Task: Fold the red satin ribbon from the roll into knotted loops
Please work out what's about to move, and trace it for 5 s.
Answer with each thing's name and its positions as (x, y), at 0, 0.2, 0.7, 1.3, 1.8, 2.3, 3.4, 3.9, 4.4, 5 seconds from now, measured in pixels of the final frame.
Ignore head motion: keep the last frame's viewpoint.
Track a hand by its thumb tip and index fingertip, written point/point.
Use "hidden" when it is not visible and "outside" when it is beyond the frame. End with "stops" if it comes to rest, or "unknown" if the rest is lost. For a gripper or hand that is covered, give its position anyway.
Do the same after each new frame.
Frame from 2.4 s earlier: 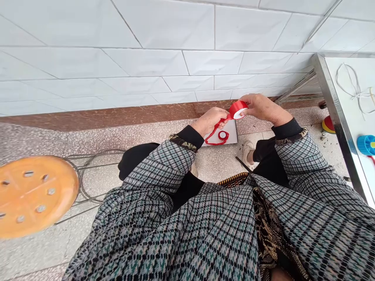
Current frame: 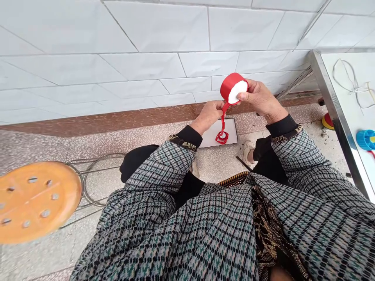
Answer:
red satin ribbon roll: (234, 88) (251, 74) (235, 87) (240, 89) (240, 89) (240, 93) (238, 120) (236, 124) (233, 107) (229, 106)
right hand: (233, 93)/(231, 92) (246, 78)/(244, 81) (235, 92)/(231, 93) (239, 94)/(238, 94) (236, 92)/(241, 94) (238, 98)/(240, 97) (241, 121)/(241, 119) (239, 122)/(239, 118) (227, 110)/(229, 106) (226, 111)/(227, 102)

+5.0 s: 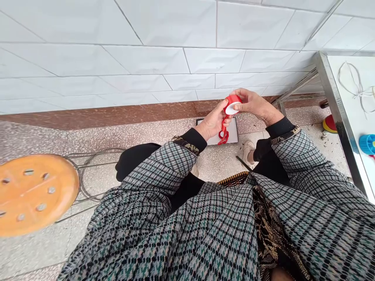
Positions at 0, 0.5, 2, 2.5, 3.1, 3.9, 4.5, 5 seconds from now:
red satin ribbon roll: (233, 105) (233, 103) (243, 94) (251, 88) (246, 97) (236, 114) (234, 108) (234, 103)
left hand: (232, 95)/(231, 108) (227, 91)/(231, 105) (225, 125)/(229, 122) (218, 108)/(212, 109) (223, 101)/(214, 106) (234, 111)/(225, 114) (234, 105)/(221, 112) (227, 101)/(221, 110)
right hand: (229, 110)/(230, 101) (230, 103)/(232, 98) (242, 98)/(240, 93) (251, 89)/(249, 86) (241, 101)/(245, 97) (238, 115)/(237, 111) (236, 111)/(232, 104) (232, 109)/(231, 99)

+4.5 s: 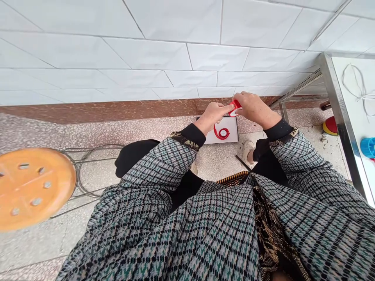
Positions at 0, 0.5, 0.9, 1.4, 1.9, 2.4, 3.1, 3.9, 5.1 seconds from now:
red satin ribbon roll: (236, 108) (236, 103) (244, 98) (243, 100) (244, 106) (244, 111) (237, 115) (232, 116) (225, 101)
left hand: (236, 104)/(222, 111) (229, 100)/(223, 109) (229, 108)/(228, 110) (228, 111)/(228, 112) (228, 118)/(231, 117) (223, 123)/(228, 118) (241, 111)/(230, 115) (241, 110)/(229, 114) (227, 91)/(223, 104)
right hand: (238, 110)/(234, 103) (234, 108)/(233, 98) (240, 102)/(242, 95) (240, 107)/(243, 99) (243, 113)/(245, 105) (245, 116)/(242, 112) (239, 111)/(236, 110) (237, 110)/(235, 111) (226, 105)/(222, 103)

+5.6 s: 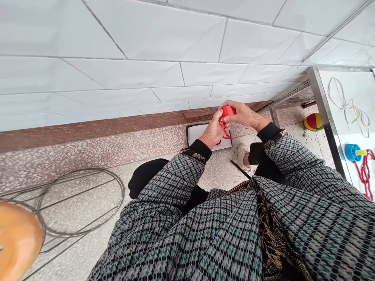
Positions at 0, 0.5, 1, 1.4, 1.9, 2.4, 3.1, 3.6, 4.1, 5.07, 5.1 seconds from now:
red satin ribbon roll: (227, 114) (231, 112) (238, 111) (241, 109) (249, 106) (253, 107) (271, 98) (257, 104) (256, 102) (249, 112) (249, 113)
left hand: (223, 102)/(223, 114) (225, 100)/(229, 113) (235, 99)/(235, 111) (239, 98)/(238, 110) (240, 101)/(245, 112) (243, 122)/(243, 120) (216, 125)/(220, 125) unknown
right hand: (222, 120)/(220, 110) (227, 117)/(224, 108) (233, 116)/(232, 108) (236, 114)/(237, 108) (247, 113)/(245, 105) (255, 114)/(249, 105) (278, 104)/(270, 95) (259, 110)/(250, 101) (258, 108)/(250, 99) (249, 117)/(249, 112) (249, 117)/(248, 113)

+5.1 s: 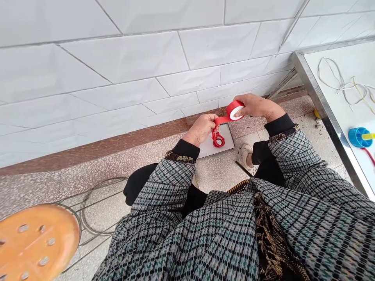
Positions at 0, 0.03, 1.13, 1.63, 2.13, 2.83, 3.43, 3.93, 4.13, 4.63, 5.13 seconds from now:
red satin ribbon roll: (236, 110) (236, 111) (232, 121) (228, 123) (225, 122) (223, 106) (223, 99) (228, 99) (232, 101) (235, 105) (236, 109)
left hand: (215, 130)/(218, 125) (216, 130)/(218, 125) (233, 120)/(224, 127) (232, 126)/(224, 128) (230, 126)/(225, 121) (222, 111)/(218, 112) (221, 112)/(220, 109) (221, 127)/(224, 124) (222, 129)/(223, 126) (218, 128)/(219, 121) (223, 125)/(221, 126)
right hand: (238, 115)/(237, 110) (238, 115)/(236, 111) (233, 117)/(230, 116) (232, 120)/(229, 119) (229, 119)/(228, 118) (223, 110)/(222, 103) (222, 104)/(219, 99) (227, 105)/(225, 100) (232, 104)/(231, 101) (236, 110)/(233, 106) (241, 111)/(238, 109)

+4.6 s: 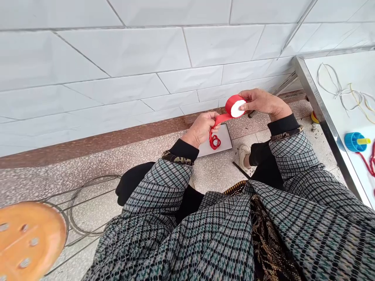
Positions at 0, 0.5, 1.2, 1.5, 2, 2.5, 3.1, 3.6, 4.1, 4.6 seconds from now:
red satin ribbon roll: (236, 106) (236, 110) (231, 121) (231, 121) (233, 121) (231, 127) (221, 104) (226, 104) (232, 105) (238, 108)
left hand: (218, 128)/(219, 121) (222, 126)/(221, 127) (219, 130)/(222, 128) (219, 129)/(221, 131) (219, 129)/(223, 125) (227, 131)/(230, 125) (218, 107)/(215, 108) (222, 118)/(222, 117) (220, 127)/(221, 126) (217, 133)/(222, 129)
right hand: (237, 111)/(233, 107) (241, 113)/(238, 110) (235, 119)/(231, 117) (235, 119)/(232, 117) (237, 121)/(233, 119) (233, 124)/(230, 125) (219, 112)/(218, 105) (222, 107)/(222, 104) (230, 110)/(231, 107) (238, 113)/(239, 109)

